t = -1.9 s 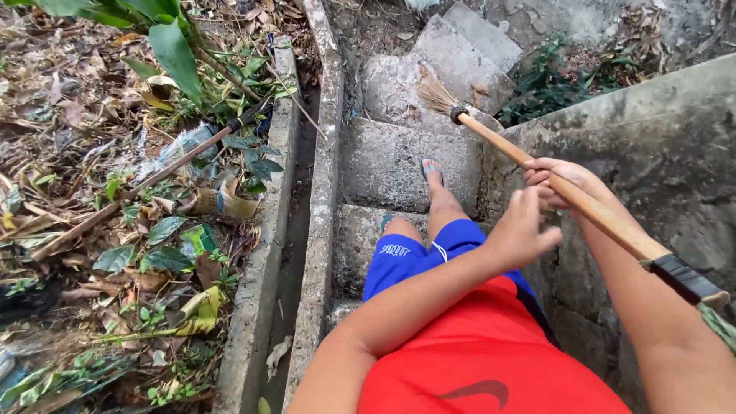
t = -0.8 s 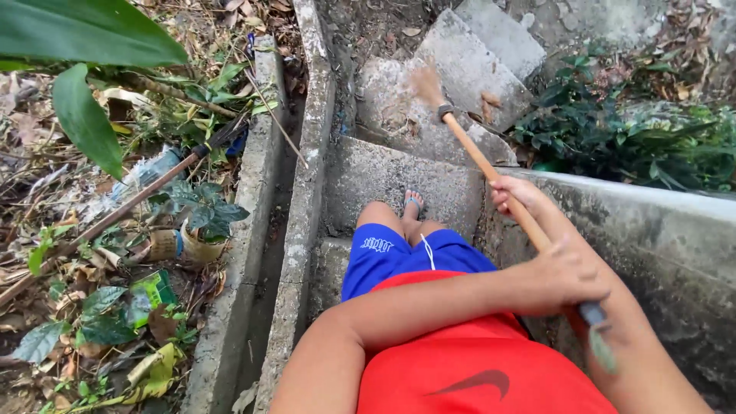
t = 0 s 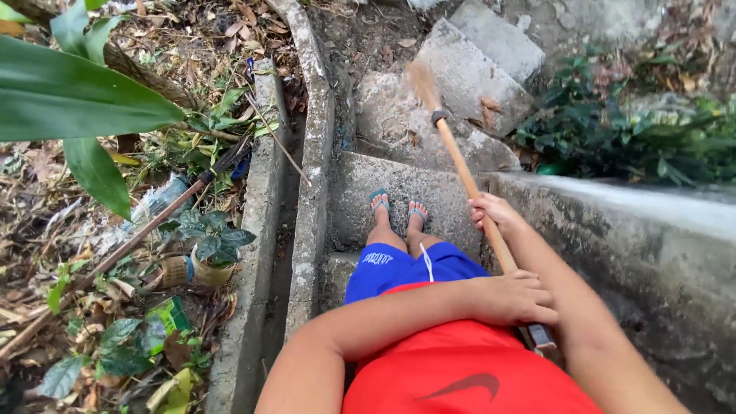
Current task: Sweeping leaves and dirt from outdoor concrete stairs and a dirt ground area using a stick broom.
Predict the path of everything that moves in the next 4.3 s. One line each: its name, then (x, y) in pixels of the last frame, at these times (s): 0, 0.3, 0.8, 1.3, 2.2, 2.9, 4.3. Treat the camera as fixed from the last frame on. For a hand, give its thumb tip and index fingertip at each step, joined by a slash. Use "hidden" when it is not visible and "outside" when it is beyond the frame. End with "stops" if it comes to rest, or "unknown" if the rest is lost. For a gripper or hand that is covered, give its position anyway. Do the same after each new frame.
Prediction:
stick broom with long wooden handle: (473, 193) (467, 223) (487, 199) (493, 209) (494, 179) (481, 90) (534, 73)
left hand: (535, 324)/(555, 322) (544, 355)/(579, 358) (540, 320)/(564, 325) (564, 321)/(575, 325) (530, 278)/(569, 259) (445, 158)/(468, 111) (531, 133)/(542, 129)
right hand: (468, 203)/(468, 195) (462, 228)/(461, 220) (479, 201)/(485, 193) (487, 216)/(487, 214) (489, 177)/(496, 184) (481, 89)/(483, 95) (536, 91)/(529, 91)

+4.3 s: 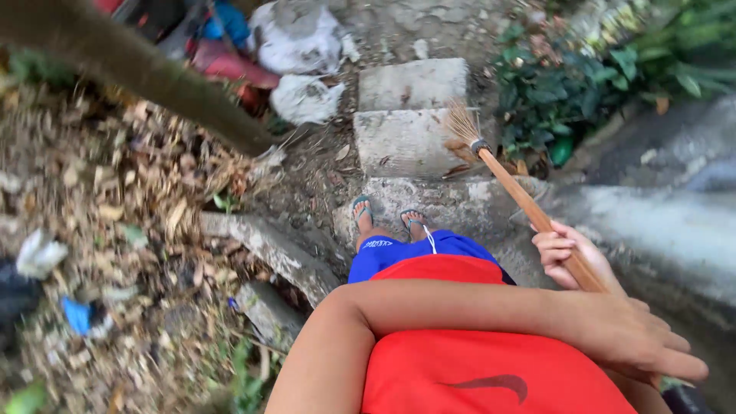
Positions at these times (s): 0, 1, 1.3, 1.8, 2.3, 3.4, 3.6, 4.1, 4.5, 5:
stick broom with long wooden handle: (541, 224) (362, 170) (355, 170) (311, 154) (311, 153) (251, 118) (247, 123) (255, 138) (252, 114) (299, 109)
left hand: (646, 366)/(665, 366) (292, 199)/(293, 198) (292, 163)/(286, 178) (215, 213)/(227, 210) (237, 154)/(238, 170) (173, 189)/(183, 192) (107, 197)/(132, 201) (150, 148)/(161, 164) (135, 183)/(163, 175) (225, 136)/(234, 147)
right hand: (550, 220)/(543, 226) (373, 154)/(372, 159) (358, 158)/(356, 162) (315, 138)/(314, 142) (311, 141)/(313, 144) (249, 102)/(251, 104) (242, 114)/(239, 113) (254, 129)/(255, 133) (254, 97)/(253, 105) (295, 110)/(301, 116)

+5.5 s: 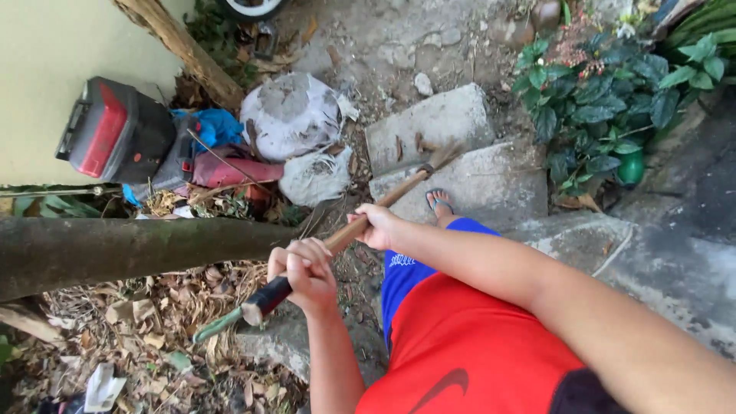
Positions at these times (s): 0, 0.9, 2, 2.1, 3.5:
stick broom with long wooden handle: (368, 219) (515, 127) (536, 131) (518, 148) (421, 84)
left hand: (302, 252)/(305, 270) (499, 205)/(499, 157) (494, 170)/(476, 141) (474, 140)/(446, 129) (410, 99)/(410, 99)
right hand: (353, 207)/(353, 211) (506, 139)/(504, 137) (554, 152)/(538, 134) (561, 171)/(542, 153) (511, 3)/outside

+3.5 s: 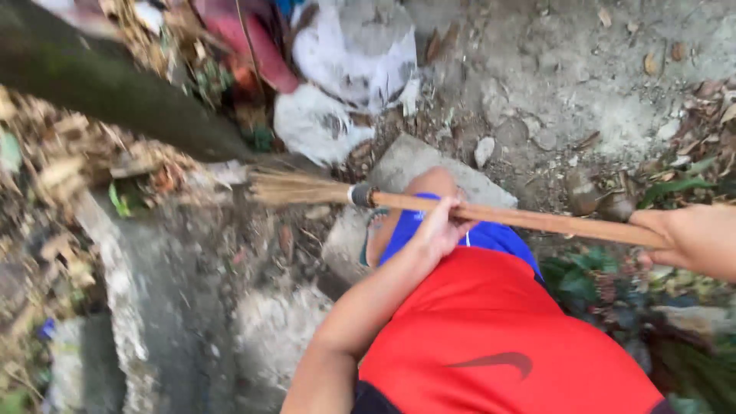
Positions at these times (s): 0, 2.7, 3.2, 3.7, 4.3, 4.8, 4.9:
stick broom with long wooden handle: (483, 213) (636, 59) (605, 128) (573, 145) (620, 162) (648, 153) (667, 144)
left hand: (459, 207)/(459, 206) (647, 49)/(637, 53) (580, 122)/(565, 132) (576, 139)/(542, 144) (636, 157)/(602, 163) (663, 153)/(642, 152) (686, 149)/(652, 144)
right hand: (641, 270)/(645, 243) outside (716, 129)/(714, 119) (721, 173)/(706, 164) outside outside outside

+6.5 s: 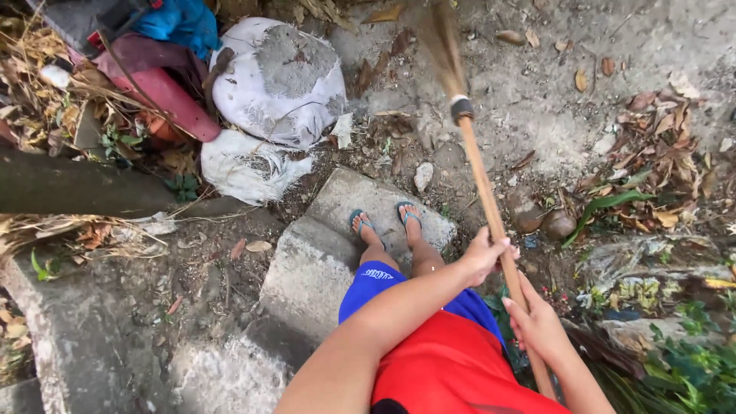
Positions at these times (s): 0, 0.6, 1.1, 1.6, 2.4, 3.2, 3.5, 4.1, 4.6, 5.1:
stick broom with long wooden handle: (495, 222) (505, 216) (412, 166) (452, 172) (518, 228) (529, 301) (461, 328) (502, 351) (593, 307) (525, 254)
left hand: (507, 242)/(502, 237) (517, 243)/(510, 235) (421, 169)/(422, 169) (459, 186)/(455, 180) (535, 274)/(532, 280) (560, 355)/(550, 358) (496, 349)/(495, 360) (537, 380)/(538, 400) (620, 344)/(607, 348) (526, 237)/(524, 254)
right hand: (504, 301)/(512, 268) (502, 275)/(514, 251) (427, 183)/(431, 159) (459, 220)/(462, 201) (528, 305)/(535, 274) (538, 397)/(552, 359) (485, 391)/(483, 358) outside/(530, 392) (599, 392)/(616, 349) (554, 322)/(612, 287)

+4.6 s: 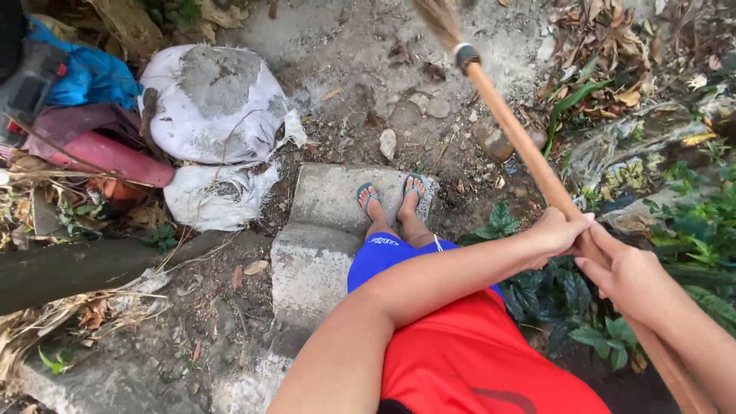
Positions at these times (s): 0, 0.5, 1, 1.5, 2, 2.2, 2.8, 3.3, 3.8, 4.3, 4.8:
stick broom with long wooden handle: (552, 190) (480, 169) (469, 158) (561, 104) (513, 119) (540, 105) (535, 104) (533, 148) (575, 101) (528, 143) (529, 95)
left hand: (588, 214)/(579, 223) (474, 152)/(479, 169) (455, 133)/(456, 141) (558, 83)/(536, 82) (506, 113)/(482, 121) (534, 96)/(515, 93) (524, 100)/(515, 101) (519, 145)/(484, 150) (570, 94)/(531, 78) (516, 138)/(489, 140) (527, 79)/(502, 74)
right hand: (578, 263)/(582, 219) (510, 213)/(547, 159) (625, 132)/(615, 162) (705, 217)/(678, 210) (647, 122)/(628, 144) (679, 164)/(651, 179) (662, 149)/(643, 165) (721, 179)/(693, 193) outside/(710, 241) (668, 174)/(647, 186) (686, 231)/(649, 215)

